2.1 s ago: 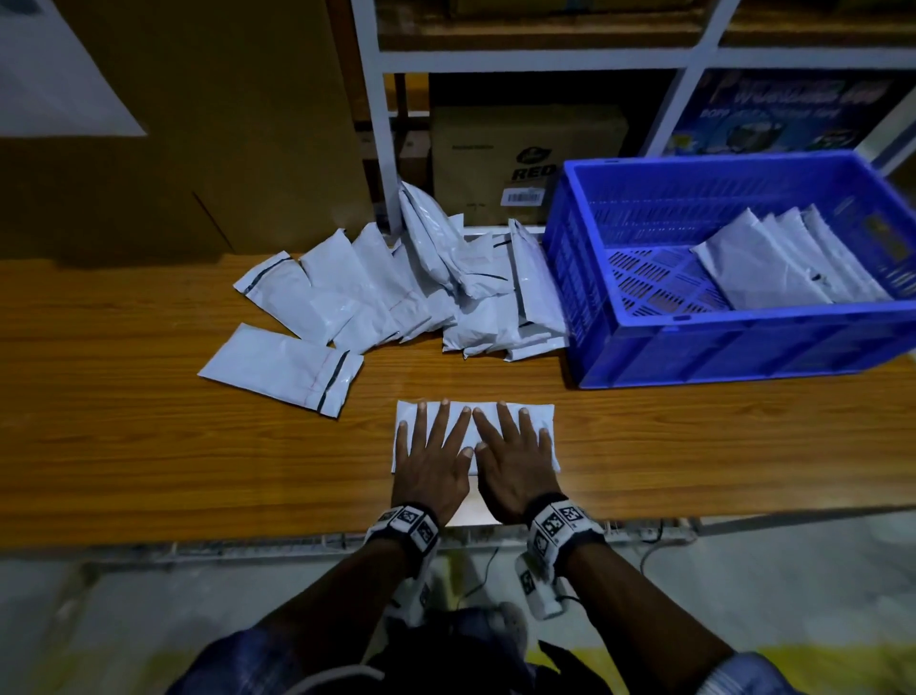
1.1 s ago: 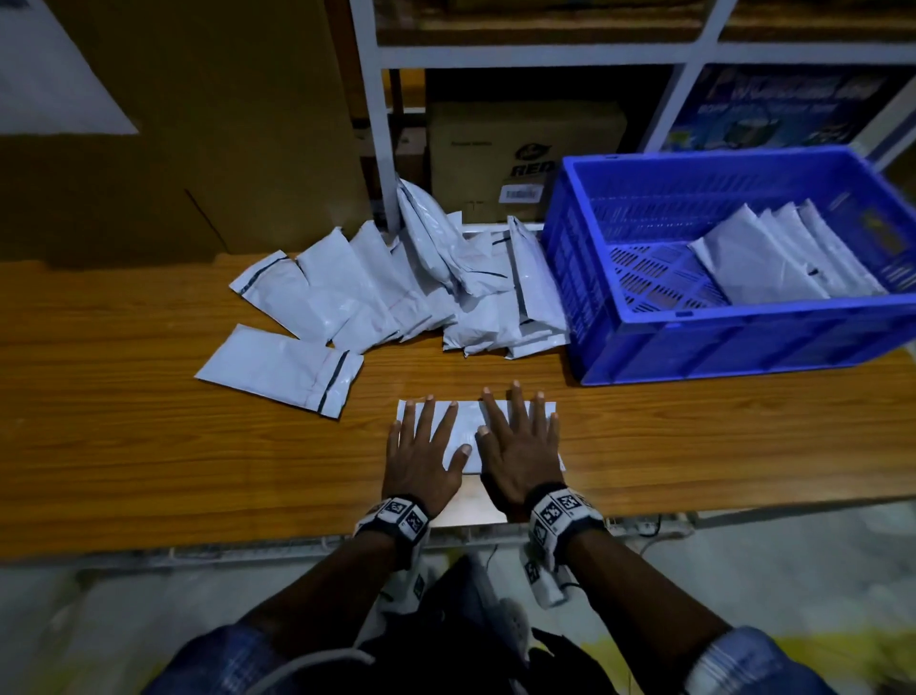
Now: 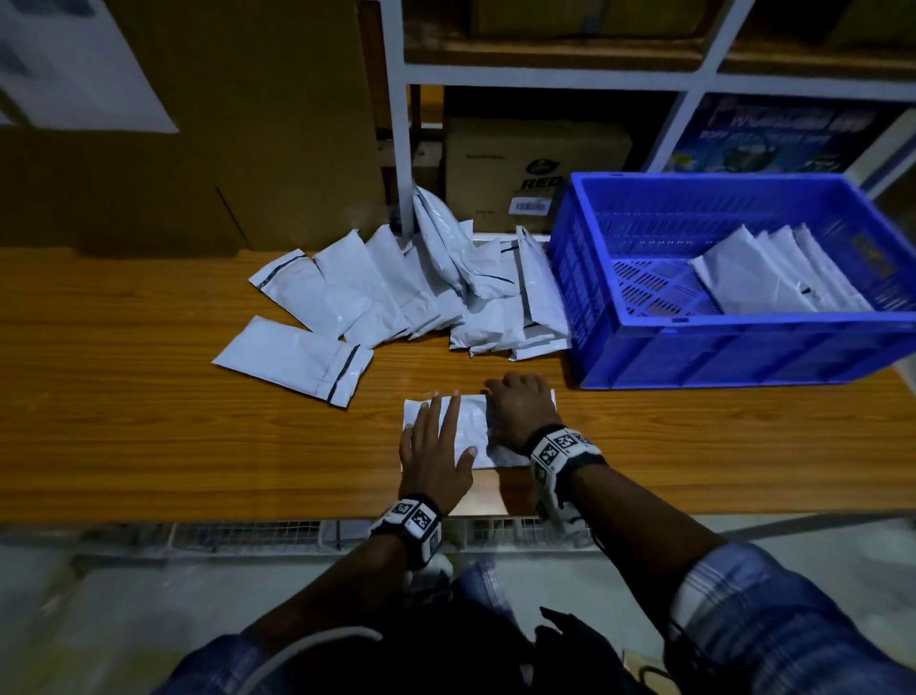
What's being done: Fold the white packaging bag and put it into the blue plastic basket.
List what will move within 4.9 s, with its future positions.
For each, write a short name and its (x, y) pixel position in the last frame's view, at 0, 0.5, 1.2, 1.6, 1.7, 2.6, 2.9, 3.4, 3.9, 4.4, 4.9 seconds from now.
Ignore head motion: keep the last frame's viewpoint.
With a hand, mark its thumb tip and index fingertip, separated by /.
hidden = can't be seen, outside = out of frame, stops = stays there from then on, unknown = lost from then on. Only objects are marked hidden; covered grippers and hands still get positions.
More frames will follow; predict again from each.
white packaging bag: (478, 431) (481, 401) (478, 433) stops
left hand: (471, 445)/(457, 396) (442, 424)/(455, 403) (467, 440)/(466, 398) (465, 435)/(464, 399) (463, 438)/(462, 402) (470, 442)/(462, 404) (475, 448)/(470, 407) (466, 446)/(457, 404) (467, 443)/(463, 406) (467, 443)/(461, 405) (473, 464)/(463, 409)
right hand: (491, 439)/(491, 395) (494, 417)/(489, 397) (476, 452)/(480, 415) (484, 431)/(485, 396) (481, 440)/(483, 404) (490, 434)/(502, 400) (490, 433)/(503, 398) (474, 442)/(477, 405) (480, 441)/(479, 404) (484, 440)/(484, 405) (484, 440)/(486, 404)

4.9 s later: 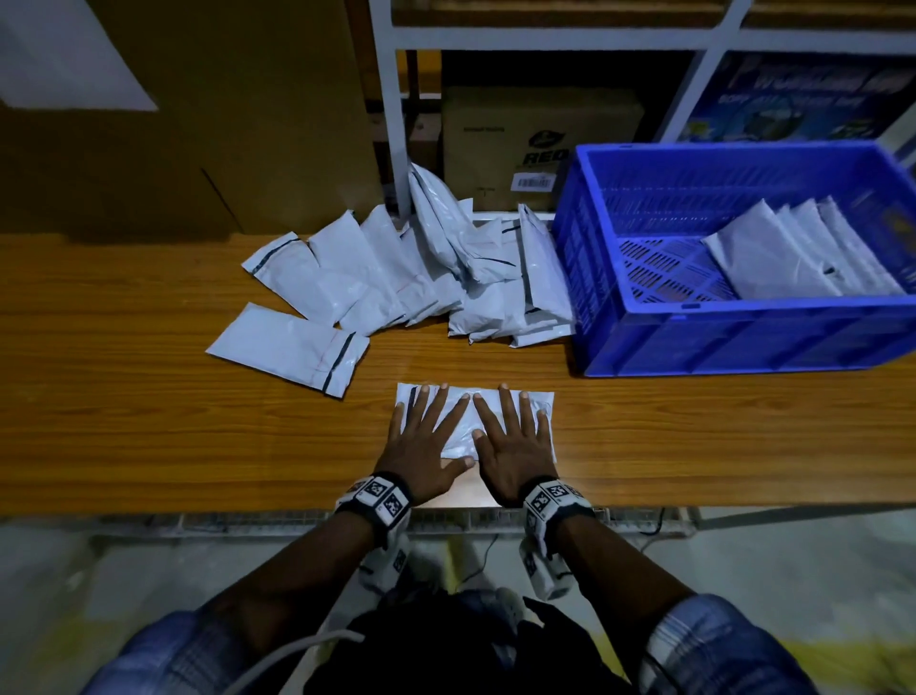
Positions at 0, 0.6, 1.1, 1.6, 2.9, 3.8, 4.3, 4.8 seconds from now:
white packaging bag: (474, 423) (475, 421) (469, 375) (553, 216) (767, 254) (769, 275) (761, 259) (761, 259)
left hand: (470, 455)/(460, 398) (470, 437)/(465, 392) (426, 402)/(449, 343) (500, 227)/(551, 165) (743, 241)/(749, 243) (731, 264)/(720, 263) (776, 193)/(756, 181) (532, 264)/(523, 230)
right hand: (482, 431)/(484, 394) (483, 459)/(476, 397) (498, 400)/(470, 345) (589, 267)/(572, 177) (768, 235)/(760, 247) (755, 243)/(765, 256) (787, 181)/(792, 198) (534, 271)/(542, 226)

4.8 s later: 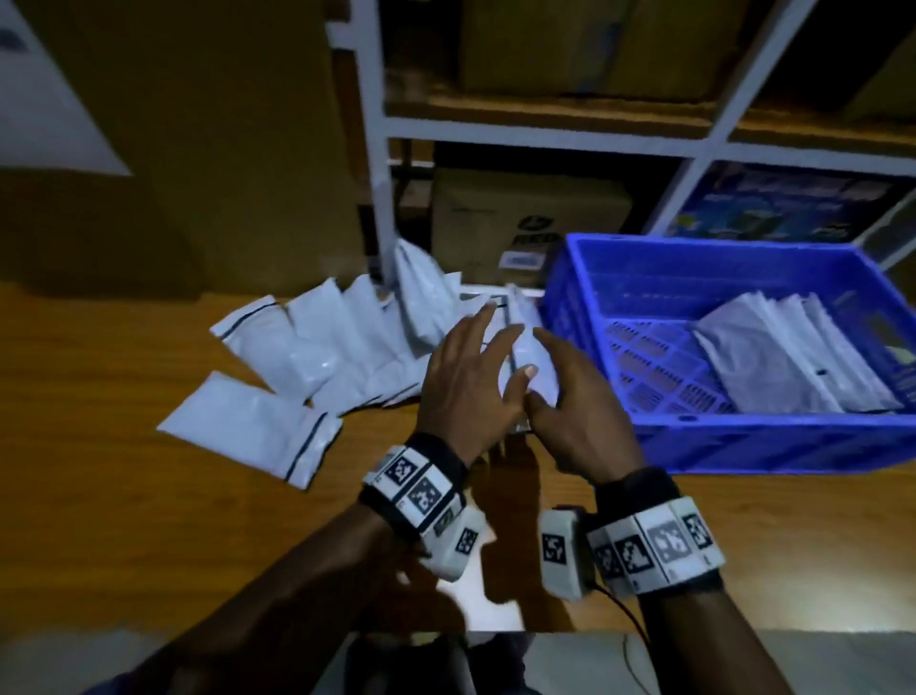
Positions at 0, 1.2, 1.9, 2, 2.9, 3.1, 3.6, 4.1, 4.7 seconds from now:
white packaging bag: (455, 315) (439, 310) (458, 445) (454, 489) (444, 532) stops
left hand: (523, 370)/(514, 330) (424, 321)/(432, 267) (413, 468)/(440, 418) (412, 519)/(437, 455) (425, 550)/(429, 502) (427, 549)/(429, 500) (426, 542)/(427, 494) (429, 544)/(431, 496) (435, 543)/(431, 493)
right hand: (526, 380)/(534, 330) (461, 340)/(459, 288) (504, 505)/(476, 424) (488, 539)/(464, 469) (443, 560)/(450, 511) (444, 560)/(450, 511) (445, 545)/(454, 498) stops

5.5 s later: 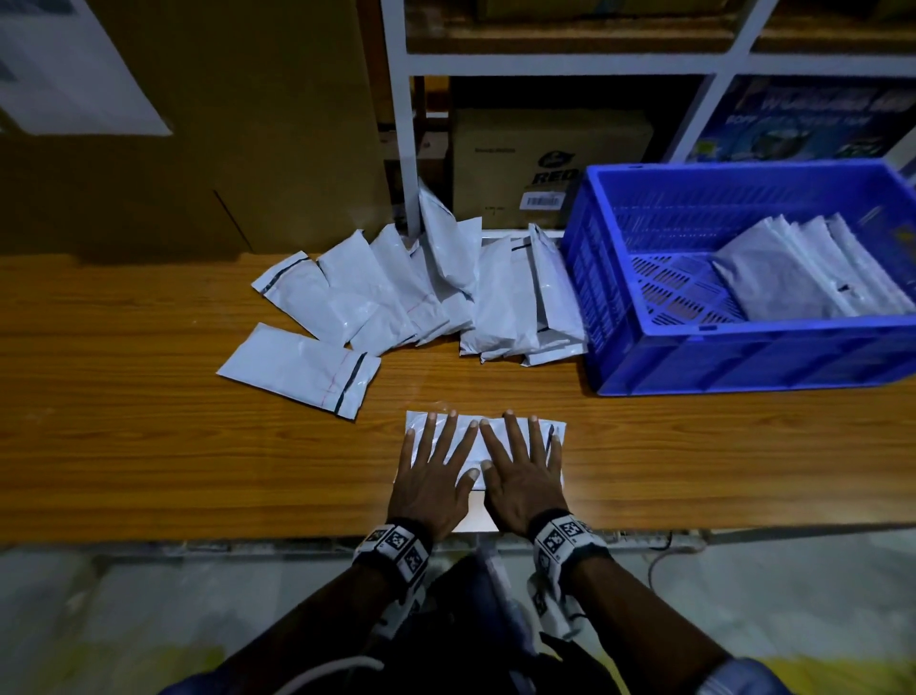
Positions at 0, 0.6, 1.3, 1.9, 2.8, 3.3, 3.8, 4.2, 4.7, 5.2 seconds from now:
left hand: (470, 466)/(466, 423) (475, 464)/(459, 408) (454, 470)/(466, 444) (478, 455)/(475, 416) (479, 474)/(472, 431) (479, 463)/(470, 423) (475, 463)/(471, 423) (475, 465)/(470, 422) (474, 466)/(469, 425) (482, 493)/(474, 434)
right hand: (488, 462)/(487, 422) (509, 457)/(502, 410) (507, 474)/(495, 419) (494, 481)/(494, 428) (495, 464)/(491, 421) (496, 464)/(497, 424) (493, 458)/(491, 417) stops

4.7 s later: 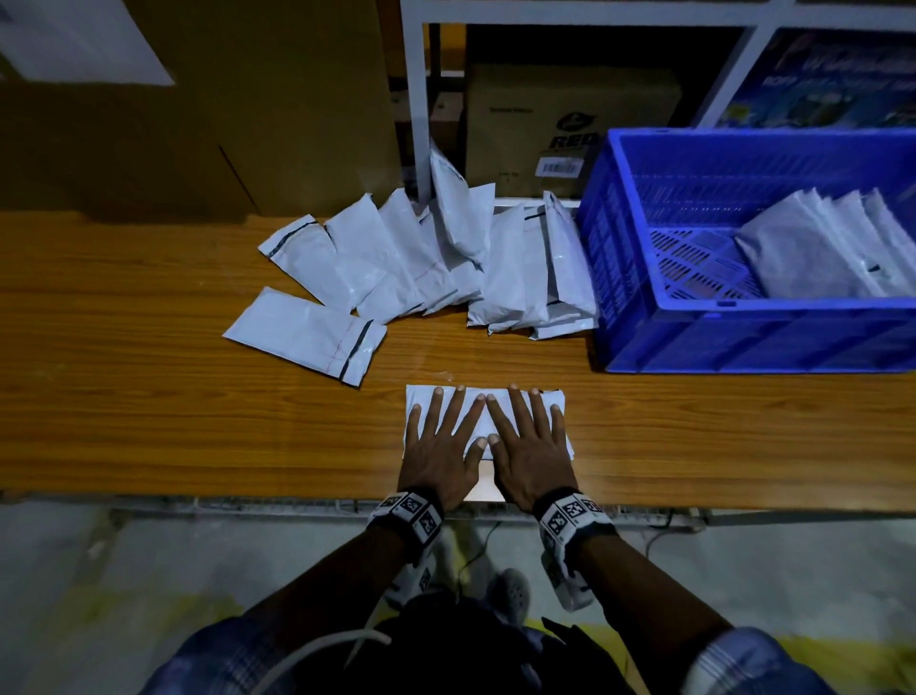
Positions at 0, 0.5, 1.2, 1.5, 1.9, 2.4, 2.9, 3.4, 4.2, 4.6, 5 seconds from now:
white packaging bag: (487, 423) (488, 422) (486, 412) (486, 390) (480, 279) (711, 143) (822, 204) (801, 268) (808, 279) (814, 286) (791, 263)
left hand: (479, 436)/(475, 395) (486, 463)/(480, 404) (489, 432)/(482, 382) (452, 416)/(475, 359) (442, 308)/(469, 245) (646, 162)/(718, 108) (814, 165)/(817, 172) (788, 218)/(781, 219) (767, 256)/(755, 254) (770, 263)/(762, 262) (815, 216)/(784, 214)
right hand: (496, 436)/(496, 397) (497, 435)/(495, 395) (522, 449)/(496, 381) (530, 404)/(496, 358) (521, 303)/(492, 240) (745, 206)/(762, 113) (832, 225)/(837, 189) (826, 226)/(825, 221) (812, 247)/(797, 251) (813, 252)/(805, 259) (848, 203)/(843, 213)

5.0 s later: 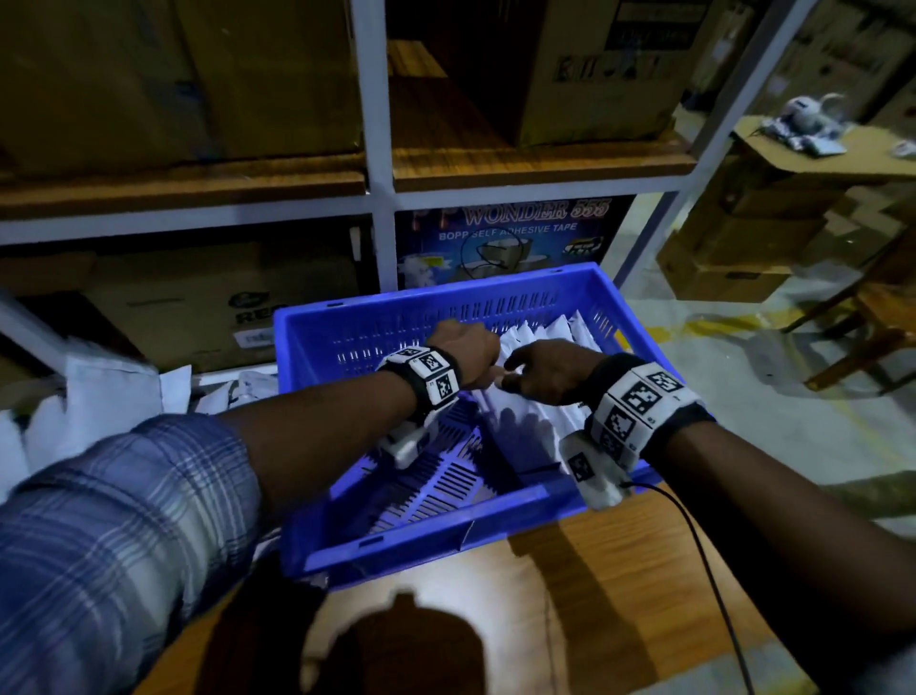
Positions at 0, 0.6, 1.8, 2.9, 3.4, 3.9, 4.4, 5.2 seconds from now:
white packaging bag: (142, 543) (142, 543) (249, 452) outside outside outside outside outside
left hand: (501, 369)/(479, 366) (183, 538)/(213, 457) (227, 475)/(262, 418) outside outside outside outside outside
right hand: (495, 377)/(510, 374) (202, 556)/(218, 465) (258, 517)/(275, 438) outside outside outside/(123, 690) outside outside

